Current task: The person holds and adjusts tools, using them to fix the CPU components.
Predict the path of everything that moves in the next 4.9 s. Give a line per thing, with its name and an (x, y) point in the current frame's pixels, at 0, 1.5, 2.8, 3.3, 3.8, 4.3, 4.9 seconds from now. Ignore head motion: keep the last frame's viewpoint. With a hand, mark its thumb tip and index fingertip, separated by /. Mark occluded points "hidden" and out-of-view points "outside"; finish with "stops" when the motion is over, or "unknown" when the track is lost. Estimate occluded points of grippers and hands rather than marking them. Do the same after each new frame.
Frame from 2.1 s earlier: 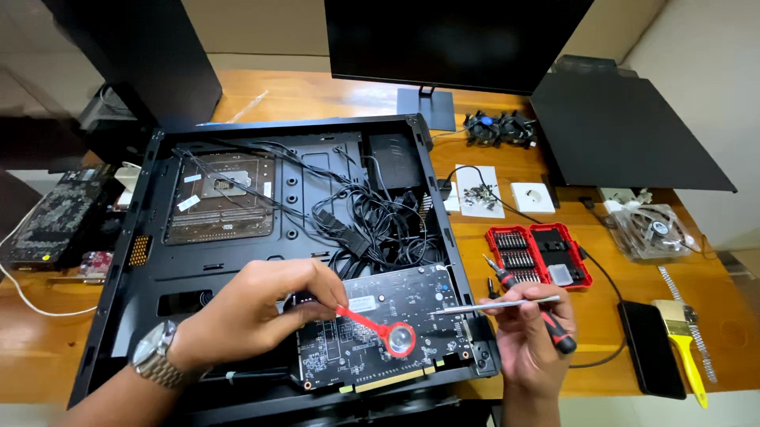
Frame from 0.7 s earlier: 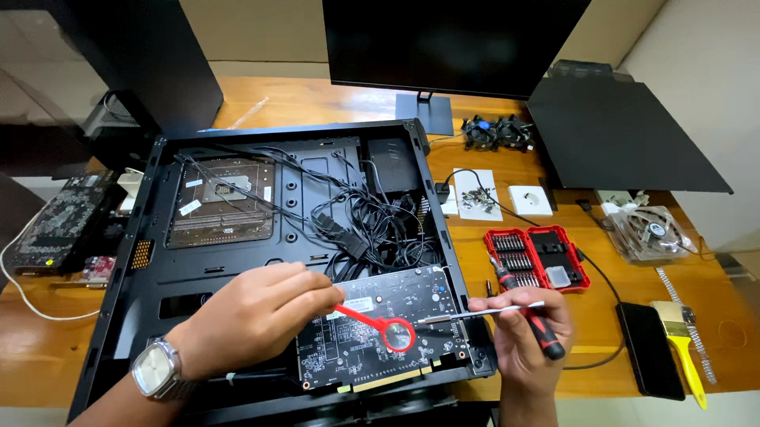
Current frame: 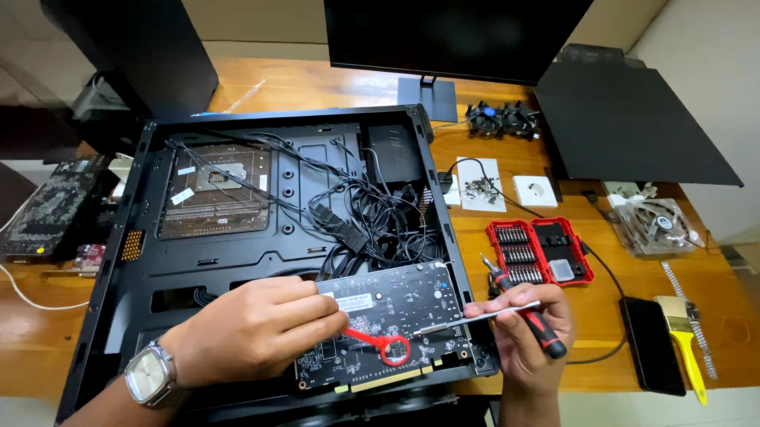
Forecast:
silver metal tweezers: (477, 318) (471, 323) (466, 334) (466, 337) (464, 345) stops
red and black screwdriver: (527, 312) (522, 311) (552, 306) (549, 312) (539, 322) stops
right hand: (500, 313)/(515, 304) (492, 319)/(506, 309) (508, 337)/(504, 327) (507, 344)/(500, 328) (495, 356)/(494, 343) stops

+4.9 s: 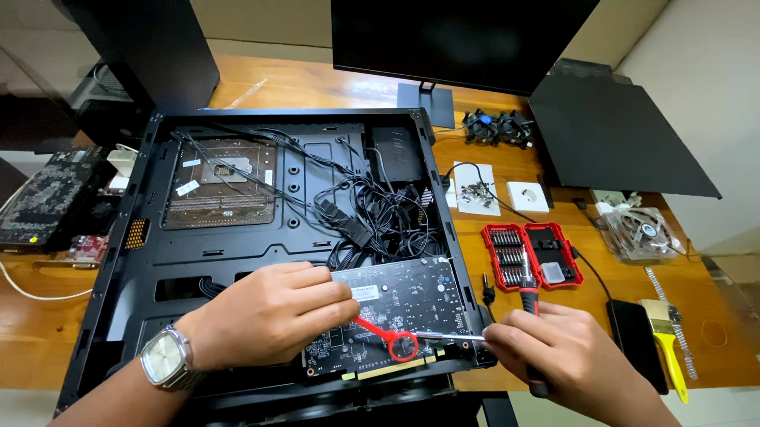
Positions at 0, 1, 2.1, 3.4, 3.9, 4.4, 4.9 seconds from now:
red magnifying glass: (387, 336) (388, 336) (390, 335) (386, 324) (387, 329) (387, 295) (378, 288)
silver metal tweezers: (461, 337) (459, 335) (451, 337) (451, 335) (453, 335) (447, 338) (461, 366)
red and black screwdriver: (531, 314) (530, 316) (510, 316) (510, 315) (511, 315) (507, 313) (518, 317)
left hand: (338, 311)/(353, 313) (340, 311)/(353, 311) (341, 311)/(354, 308) (336, 296)/(347, 299) (335, 302)/(350, 303) (326, 286)/(346, 277) (332, 284)/(341, 277)
right hand: (492, 347)/(489, 337) (488, 348)/(489, 336) (483, 350)/(475, 342) (479, 348)/(475, 337) (482, 350)/(478, 337) (474, 347)/(477, 344) (490, 379)/(479, 353)

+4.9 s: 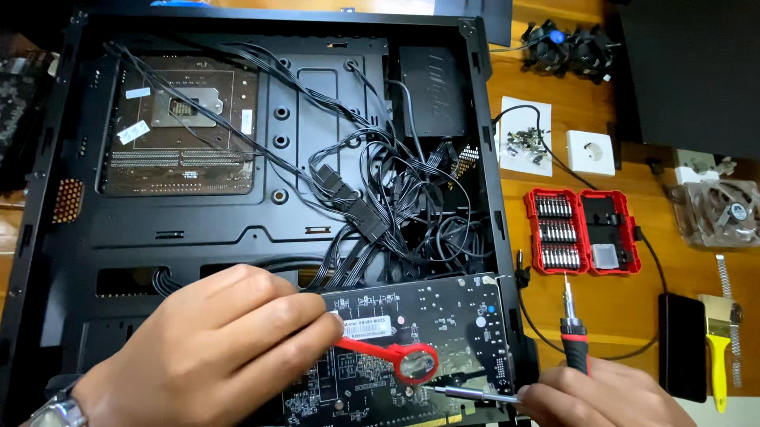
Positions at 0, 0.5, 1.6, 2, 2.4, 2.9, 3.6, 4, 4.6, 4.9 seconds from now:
red magnifying glass: (391, 353) (395, 381) (399, 389) (401, 387) (404, 393) (399, 408) (398, 419) stops
red and black screwdriver: (575, 349) (570, 348) (571, 347) (571, 347) (571, 348) (565, 368) (560, 383) (560, 389) (568, 396) (564, 395)
left hand: (316, 348)/(333, 324) (339, 364)/(343, 348) (354, 374)/(352, 358) (349, 368)/(347, 355) (322, 379)/(344, 352) (332, 378)/(337, 359) (333, 383)/(348, 368) stops
right hand: (523, 418)/(514, 390) (520, 421)/(509, 387) (518, 410)/(514, 387) (517, 410)/(511, 385) (515, 412)/(514, 389) (515, 411)/(508, 397) (500, 416)/(503, 403) (497, 421)/(502, 412) (499, 421)/(508, 416) (498, 420)/(506, 418)

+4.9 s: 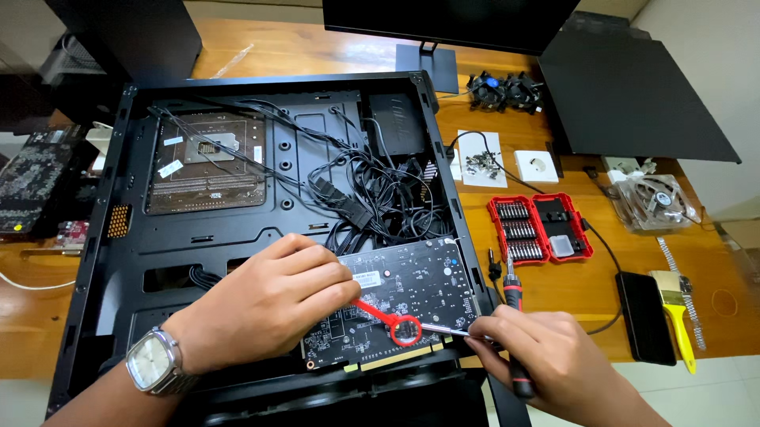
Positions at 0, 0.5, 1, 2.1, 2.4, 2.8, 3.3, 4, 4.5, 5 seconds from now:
red and black screwdriver: (514, 311) (512, 316) (508, 326) stops
right hand: (471, 342)/(477, 337) (467, 347)/(468, 332) (479, 353)/(469, 360) (474, 356)/(466, 353) (465, 351)/(470, 353) (486, 357)/(478, 372) (470, 353)/(468, 355) (463, 350)/(466, 350) stops

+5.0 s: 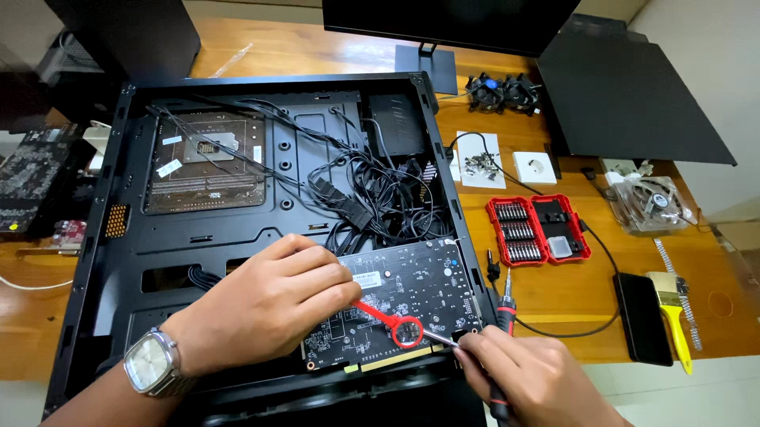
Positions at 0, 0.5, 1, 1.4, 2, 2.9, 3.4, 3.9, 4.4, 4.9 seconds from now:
red magnifying glass: (392, 321) (391, 321) (391, 321) (392, 321) (386, 292) (389, 314) (392, 315) (387, 297) (376, 270) (376, 271)
silver metal tweezers: (448, 342) (446, 340) (447, 339) (446, 338) (437, 341) (442, 344) (442, 346) (439, 345) (439, 362) (443, 364)
left hand: (344, 295)/(351, 296) (343, 295)/(350, 296) (343, 294)/(352, 295) (343, 295)/(352, 296) (339, 278)/(341, 273) (343, 294)/(350, 292) (349, 296)/(353, 294) (340, 288)/(347, 278) (321, 263)/(331, 261) (324, 265)/(332, 262)
right hand: (464, 351)/(465, 351) (461, 353)/(463, 349) (461, 352)/(466, 350) (459, 346)/(464, 342) (469, 353)/(458, 342) (463, 358)/(455, 342) (459, 363)/(456, 343) (458, 363)/(457, 344) (462, 373)/(460, 353) (464, 375)/(462, 354)

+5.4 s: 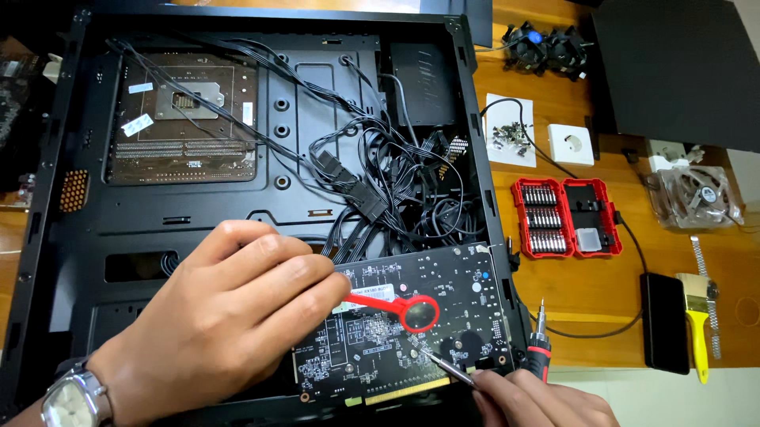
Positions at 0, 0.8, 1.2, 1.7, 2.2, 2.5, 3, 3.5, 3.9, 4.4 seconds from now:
red magnifying glass: (395, 306) (397, 305) (405, 296) (412, 306) (412, 323) (413, 327) (403, 347) (404, 365) (404, 333) (402, 338)
silver metal tweezers: (454, 371) (500, 367) (515, 346) (504, 346) (488, 358) (484, 357) (462, 364) (462, 367) (453, 363) (459, 356)
red and black screwdriver: (538, 355) (588, 347) (592, 324) (592, 318) (573, 326) (568, 324) (554, 335) (545, 351) (542, 358) (536, 343)
left hand: (328, 295)/(338, 286) (322, 293)/(339, 280) (327, 285)/(344, 265) (352, 283)/(360, 270) (345, 295)/(360, 281) (348, 294)/(362, 283) (340, 312)/(355, 298) (351, 329)/(363, 324) (329, 300)/(351, 294) (334, 303)/(352, 300)
right hand: (479, 377)/(478, 373) (521, 381)/(519, 363) (527, 357)/(535, 340) (521, 360)/(531, 342) (506, 358)/(511, 357) (503, 361)/(508, 359) (485, 373)/(490, 371) (476, 385)/(482, 374) (474, 384)/(479, 376) (478, 379)/(482, 364)

